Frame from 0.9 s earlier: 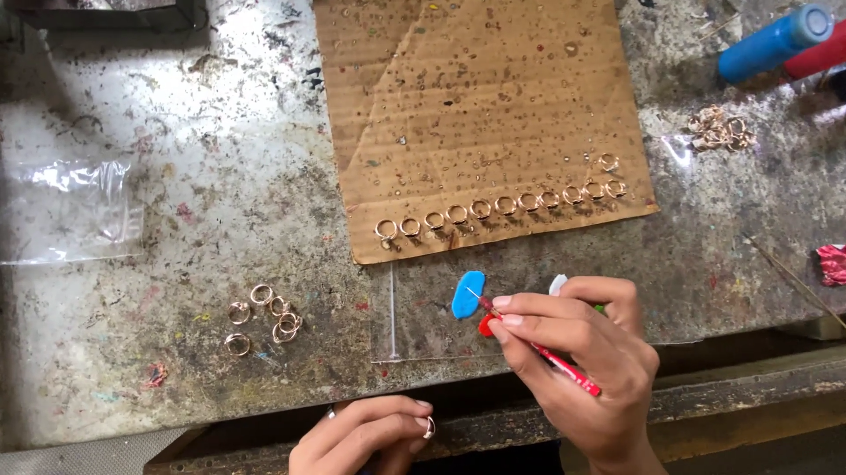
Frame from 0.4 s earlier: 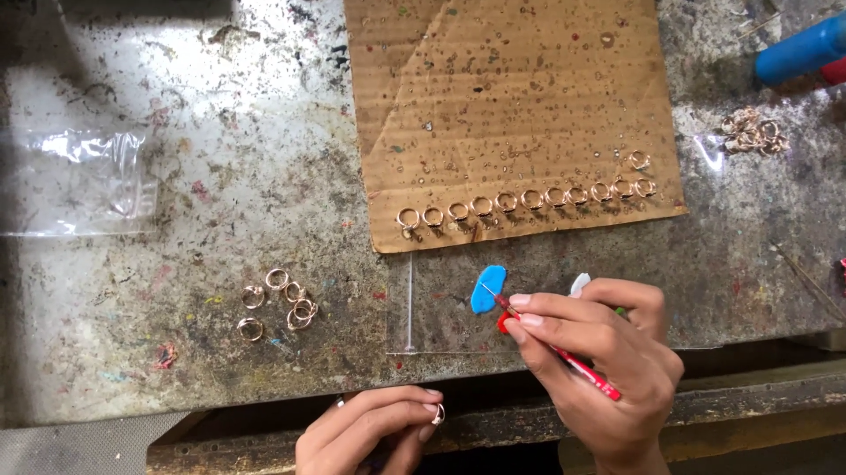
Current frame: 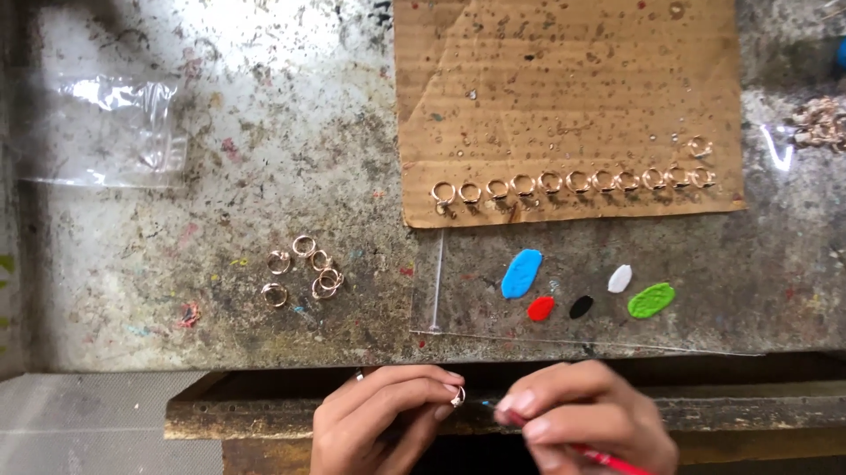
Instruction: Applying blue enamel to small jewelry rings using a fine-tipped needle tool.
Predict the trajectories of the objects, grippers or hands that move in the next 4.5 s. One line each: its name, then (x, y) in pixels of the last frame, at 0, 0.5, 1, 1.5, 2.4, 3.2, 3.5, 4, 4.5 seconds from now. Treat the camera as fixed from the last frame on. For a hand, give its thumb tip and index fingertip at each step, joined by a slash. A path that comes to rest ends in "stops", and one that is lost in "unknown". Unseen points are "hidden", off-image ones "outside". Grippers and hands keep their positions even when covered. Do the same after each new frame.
red-handled needle tool: (566, 443) (527, 444) (520, 439) stops
right hand: (528, 436)/(529, 429) (488, 426)/(498, 424) (485, 423)/(492, 421) (483, 421)/(492, 418) (483, 422)/(493, 418) (480, 426)/(491, 422) (480, 429)/(492, 420) stops

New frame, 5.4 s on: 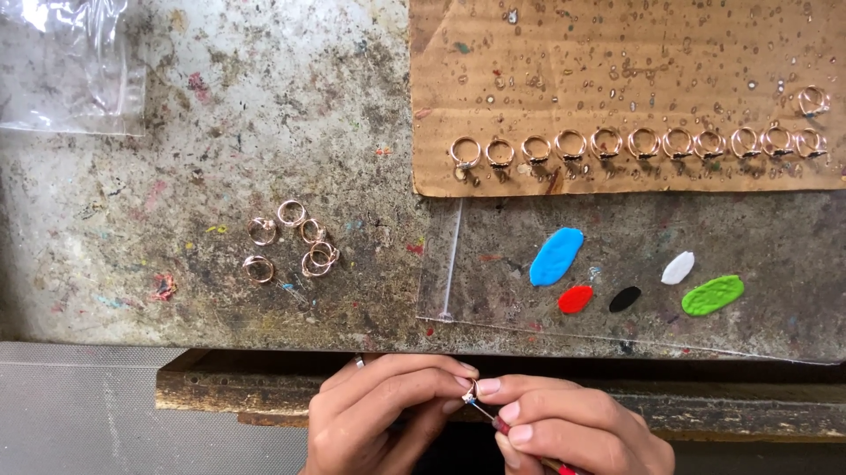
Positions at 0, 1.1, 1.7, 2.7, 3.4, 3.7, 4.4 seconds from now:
red-handled needle tool: (545, 459) (753, 438) (683, 383) outside (565, 459) stops
small rose-gold ring: (472, 392) (493, 419) (492, 406) (485, 398) stops
left hand: (457, 391)/(464, 384) (484, 422)/(485, 416) (485, 405)/(486, 402) (471, 398)/(476, 393) (466, 399)/(474, 392) stops
right hand: (497, 442)/(514, 438) (706, 411)/(750, 418) (615, 332)/(634, 340) (534, 458)/(561, 474) (519, 430)/(534, 436) (519, 432)/(530, 434) (524, 436)/(533, 437)

